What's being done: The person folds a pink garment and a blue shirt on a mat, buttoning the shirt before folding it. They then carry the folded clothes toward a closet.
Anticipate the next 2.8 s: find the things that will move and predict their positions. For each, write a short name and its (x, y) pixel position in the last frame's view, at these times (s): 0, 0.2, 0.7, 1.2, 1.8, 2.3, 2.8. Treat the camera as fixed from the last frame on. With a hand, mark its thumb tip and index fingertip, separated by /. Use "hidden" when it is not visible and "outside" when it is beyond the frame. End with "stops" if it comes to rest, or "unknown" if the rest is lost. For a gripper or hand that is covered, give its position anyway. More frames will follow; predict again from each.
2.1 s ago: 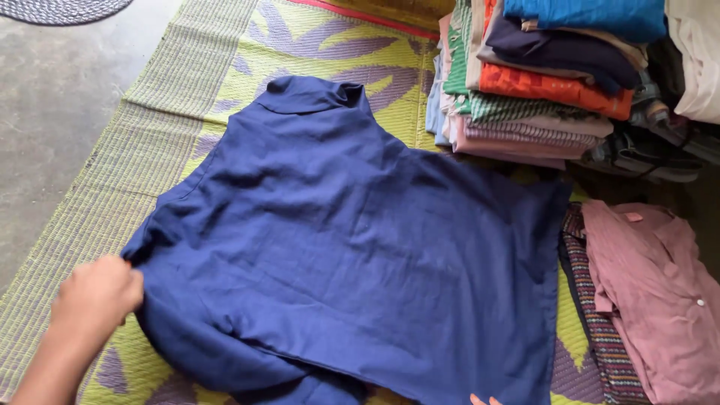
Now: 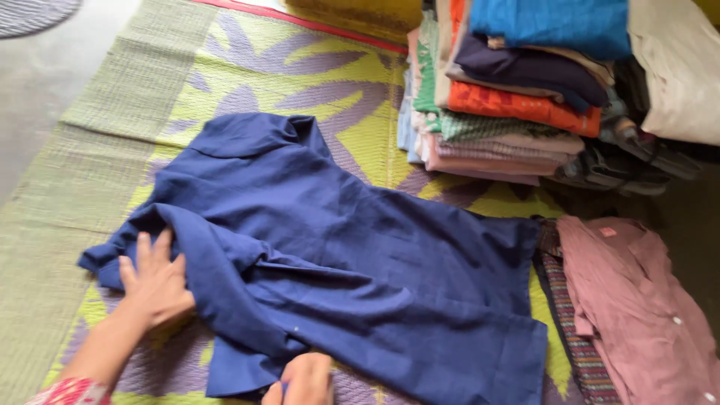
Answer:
navy blue button shirt: (332, 270) (334, 274) (331, 252) (314, 246) (320, 248) (306, 251) (325, 246)
left hand: (207, 291)/(190, 247) (225, 289)/(204, 237) (226, 277)/(201, 232) (218, 264)/(186, 230) (203, 252)/(199, 247) (162, 252)/(173, 244) (159, 269)/(130, 258)
right hand: (278, 383)/(303, 366) (277, 377)/(297, 354) (427, 321)/(427, 321) (380, 211)/(394, 214) (454, 280)/(450, 296) unknown

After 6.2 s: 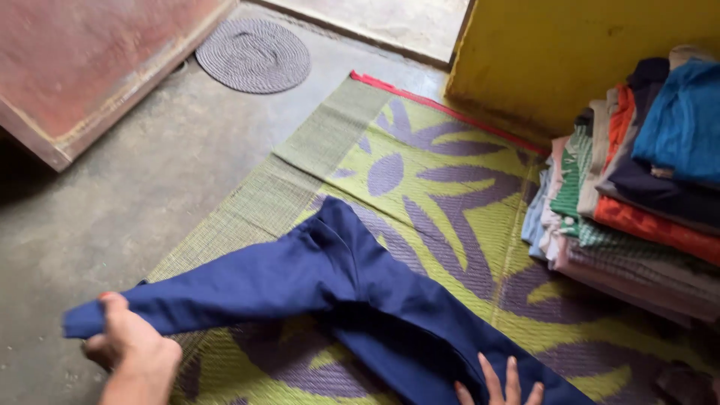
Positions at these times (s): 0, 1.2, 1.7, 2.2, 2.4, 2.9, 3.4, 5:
navy blue button shirt: (377, 298) (412, 336) (435, 338) (467, 372) (440, 340) (428, 327) (434, 333) hidden
left hand: (120, 290)/(127, 301) (395, 300)/(390, 262) (411, 359)/(430, 294) (431, 313)/(431, 316) (362, 235)/(399, 274) (357, 295)/(353, 269) (370, 306)/(338, 302) outside

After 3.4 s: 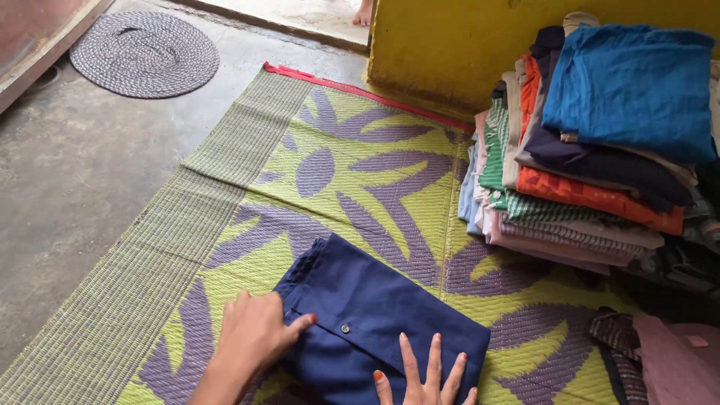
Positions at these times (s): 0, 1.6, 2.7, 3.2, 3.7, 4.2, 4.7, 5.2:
navy blue button shirt: (377, 326) outside outside outside outside outside outside outside
pink garment: (679, 362) (679, 362) (679, 362) (679, 362) (679, 362) (679, 362) outside outside
dark multicolored striped garment: (620, 354) (620, 354) (620, 354) (620, 354) (620, 354) (620, 354) outside outside
left hand: (306, 313)/(271, 315) outside (700, 377)/(671, 353) (639, 330)/(638, 331) outside outside outside/(589, 379) outside/(644, 395)
right hand: (374, 373)/(402, 334) outside unknown

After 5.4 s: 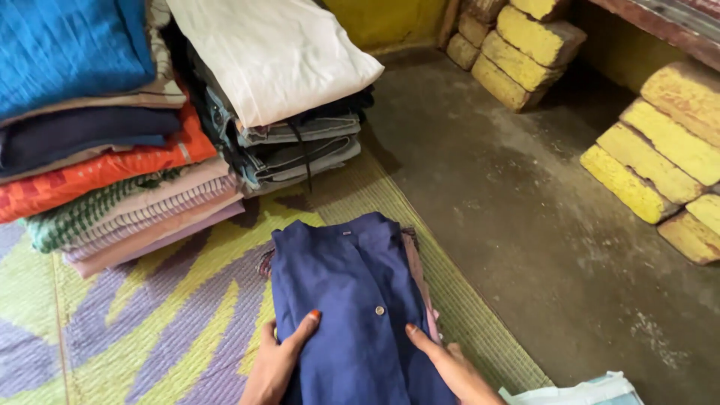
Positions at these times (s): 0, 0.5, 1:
pink garment: (423, 295) (432, 332) (395, 232)
left hand: (314, 318)/(284, 321) (311, 290)/(296, 284) (315, 267)/(299, 257)
right hand: (415, 326)/(436, 314) (407, 288)/(415, 301) (392, 271)/(420, 273)

